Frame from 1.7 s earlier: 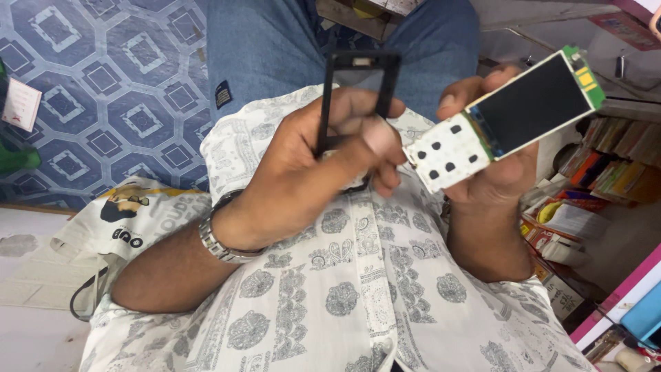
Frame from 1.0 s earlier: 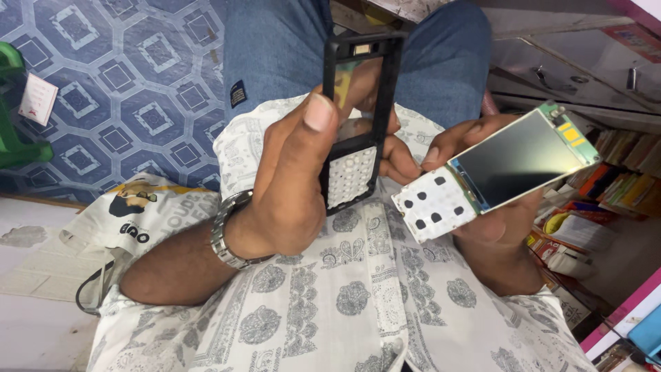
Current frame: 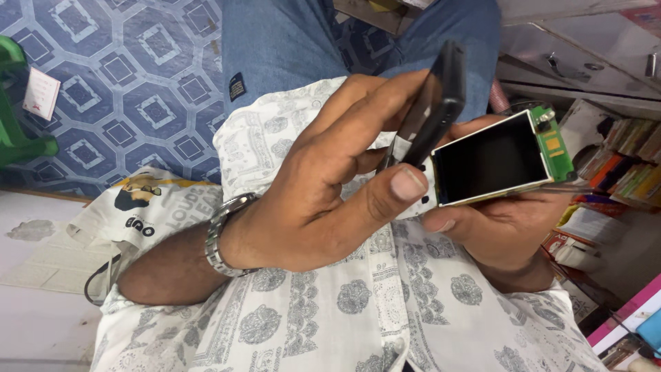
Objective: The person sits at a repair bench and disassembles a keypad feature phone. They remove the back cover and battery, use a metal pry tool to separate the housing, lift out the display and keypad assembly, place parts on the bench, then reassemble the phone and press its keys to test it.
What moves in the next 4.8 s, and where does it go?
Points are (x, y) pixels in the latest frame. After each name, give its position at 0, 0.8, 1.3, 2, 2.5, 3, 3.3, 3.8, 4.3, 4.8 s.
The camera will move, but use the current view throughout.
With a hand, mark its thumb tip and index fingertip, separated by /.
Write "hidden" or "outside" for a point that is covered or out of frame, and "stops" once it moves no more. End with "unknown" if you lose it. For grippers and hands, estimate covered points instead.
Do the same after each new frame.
black phone front housing with keypad: (426, 119) (429, 125) (432, 131) (401, 121) (398, 120) (394, 119) (382, 122) (351, 132) (384, 124) (369, 120)
phone circuit board with display: (480, 163) (476, 157) (472, 152) (413, 124) (406, 136) (396, 140) (385, 146) (358, 152) (383, 141) (386, 147)
thin metal pry tool (tweezers): (558, 189) (534, 185) (518, 170) (467, 127) (503, 120) (482, 111) (468, 106) (419, 118) (437, 115) (459, 102)
left hand: (408, 181)/(415, 84) (412, 190)/(422, 92) (421, 188)/(428, 96) (403, 130)/(429, 108) (401, 115)/(437, 122) (396, 103)/(420, 134) (386, 97)/(414, 128) (358, 98)/(386, 133) (396, 106)/(402, 131) (385, 119)/(384, 111)
right hand: (428, 226)/(452, 167) (418, 213)/(440, 151) (421, 197)/(445, 141) (406, 149)/(425, 116) (425, 127)/(459, 78) (417, 131)/(442, 97) (412, 134)/(427, 92) (387, 144)/(385, 109) (411, 127)/(403, 97) (443, 135)/(430, 98)

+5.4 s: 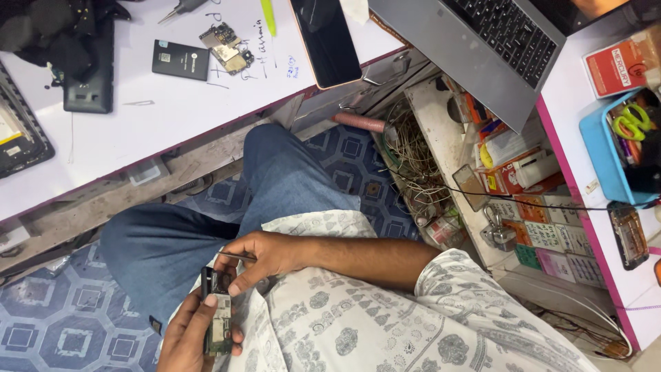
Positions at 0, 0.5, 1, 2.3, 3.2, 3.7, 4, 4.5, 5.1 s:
black phone front housing with keypad: (208, 305) (201, 305) (186, 311) (186, 324) (161, 319) (171, 306) (172, 311) (170, 311) (167, 316)
phone circuit board with display: (220, 318) (218, 309) (204, 316) (205, 328) (186, 324) (193, 313) (194, 319) (193, 319) (190, 324)
thin metal pry tool (tweezers): (238, 256) (240, 254) hidden (231, 230) (258, 25) stops
left hand: (211, 298)/(221, 283) (202, 301)/(211, 283) (192, 318)/(192, 287) (189, 332)/(192, 292) (171, 322)/(173, 279) (174, 318)/(175, 273) (174, 320)/(175, 274) stops
right hand: (235, 293)/(215, 278) (232, 289)/(215, 274) (224, 298)/(201, 279) (239, 247)/(225, 227) (315, 38)/(336, 23) (459, 82)/(513, 58) (455, 75)/(522, 43) (458, 71)/(510, 53) (460, 66)/(516, 49)

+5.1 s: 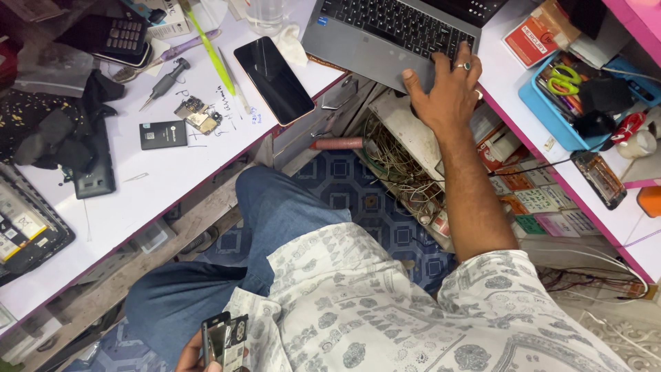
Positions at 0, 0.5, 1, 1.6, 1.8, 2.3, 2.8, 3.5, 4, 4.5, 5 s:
black phone front housing with keypad: (215, 344) (215, 345) (216, 344) (216, 346) (215, 345) (217, 343) (216, 345) (218, 345) (216, 347) (218, 345) (200, 343)
phone circuit board with display: (237, 346) (237, 348) (237, 348) (237, 350) (237, 349) (237, 348) (236, 348) (238, 349) (237, 352) (237, 350) (223, 338)
left hand: (222, 348)/(215, 311) (223, 348)/(218, 310) (223, 348)/(221, 310) (222, 347)/(219, 311) (221, 348)/(219, 312) (224, 347)/(219, 313) (223, 348)/(220, 311) (226, 351)/(221, 314) (225, 349)/(220, 312) (225, 354)/(214, 316) (218, 351)/(160, 341)
right hand: (398, 69)/(437, 45) (400, 72)/(448, 41) (399, 86)/(445, 50) (402, 76)/(440, 50) (400, 74)/(446, 42) (402, 73)/(440, 44) (405, 70)/(447, 43) (405, 63)/(447, 43) (405, 63)/(450, 37) (400, 71)/(426, 49) (230, 332)/(200, 318)

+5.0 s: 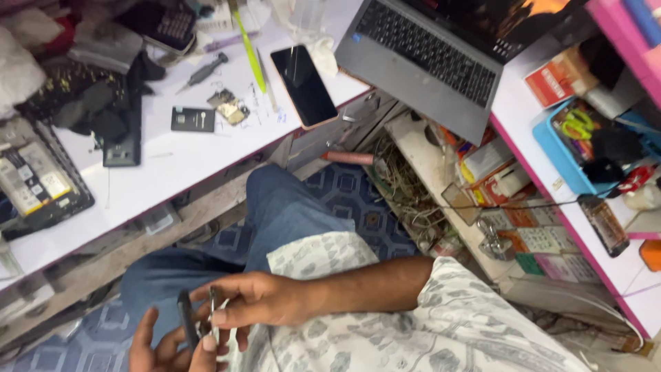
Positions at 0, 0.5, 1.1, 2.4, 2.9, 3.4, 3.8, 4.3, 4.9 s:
black phone front housing with keypad: (190, 325) (201, 315) (173, 347) outside outside outside outside outside outside
phone circuit board with display: (214, 322) (224, 307) (212, 341) outside outside outside outside outside (267, 340)
left hand: (206, 336)/(152, 317) (219, 313)/(158, 302) (177, 353)/(152, 310) outside/(181, 344) outside/(179, 345) outside/(179, 347) outside/(180, 347) outside/(168, 342) outside/(136, 358)
right hand: (224, 314)/(196, 297) (226, 295)/(201, 286) (234, 315)/(195, 294) (278, 362)/(245, 346) (274, 370)/(240, 340) (250, 363)/(243, 353) (259, 353)/(256, 340) (256, 351)/(259, 340) (303, 322)/(286, 322)

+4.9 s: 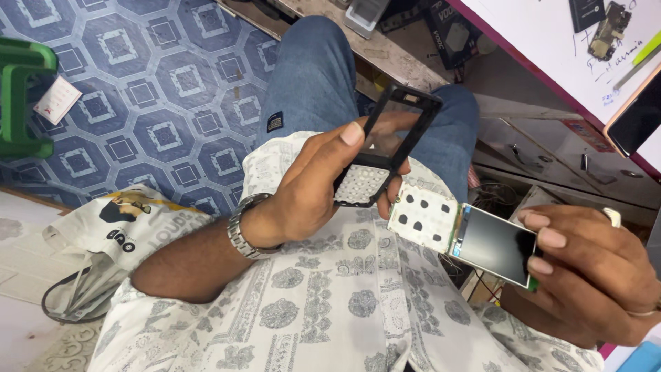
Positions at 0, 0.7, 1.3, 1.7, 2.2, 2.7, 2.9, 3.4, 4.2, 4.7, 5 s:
black phone front housing with keypad: (384, 147) (405, 158) (416, 157) (413, 154) (393, 147) (388, 145) (386, 136) (382, 126) (389, 127) (387, 130) (390, 125)
phone circuit board with display: (463, 236) (452, 208) (432, 194) (422, 182) (401, 163) (395, 155) (393, 145) (392, 136) (398, 136) (396, 137) (402, 133)
left hand: (355, 127)/(416, 123) (386, 147)/(427, 141) (394, 153)/(430, 152) (395, 149)/(427, 161) (381, 133)/(415, 161) (380, 124)/(406, 156) (380, 117)/(404, 144) (369, 125)/(400, 112) (376, 144)/(402, 112) (375, 152)/(398, 117) (374, 146)/(398, 114)
right hand: (512, 266)/(543, 261) (508, 213)/(511, 199) (489, 193)/(487, 179) (469, 177)/(468, 162) (429, 152)/(429, 135) (419, 138)/(426, 124) (419, 125)/(426, 117) (419, 116)/(426, 116) (428, 115)/(434, 112) (425, 120)/(430, 118) (422, 124)/(426, 121)

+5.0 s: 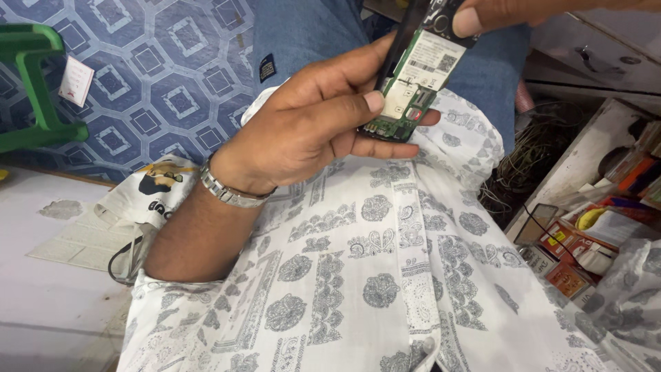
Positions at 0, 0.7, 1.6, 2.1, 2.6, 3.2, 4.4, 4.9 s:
black phone front housing with keypad: (399, 62) (396, 64) (398, 61) (395, 64) (387, 73) (385, 82) (395, 68) (404, 92)
phone circuit board with display: (420, 68) (419, 70) (421, 69) (414, 71) (409, 79) (403, 87) (415, 67) (427, 104)
left hand: (377, 98)/(410, 42) (374, 96)/(407, 44) (376, 94)/(417, 42) (368, 93)/(409, 49) (357, 110)/(407, 71) (357, 124)/(412, 83) (366, 86)/(417, 51) (371, 163)/(431, 92)
right hand: (452, 48)/(458, 43) (454, 47)/(462, 41) (457, 29)/(462, 27) (460, 22)/(464, 22) (449, 27)/(453, 28) (441, 37)/(453, 35) unknown

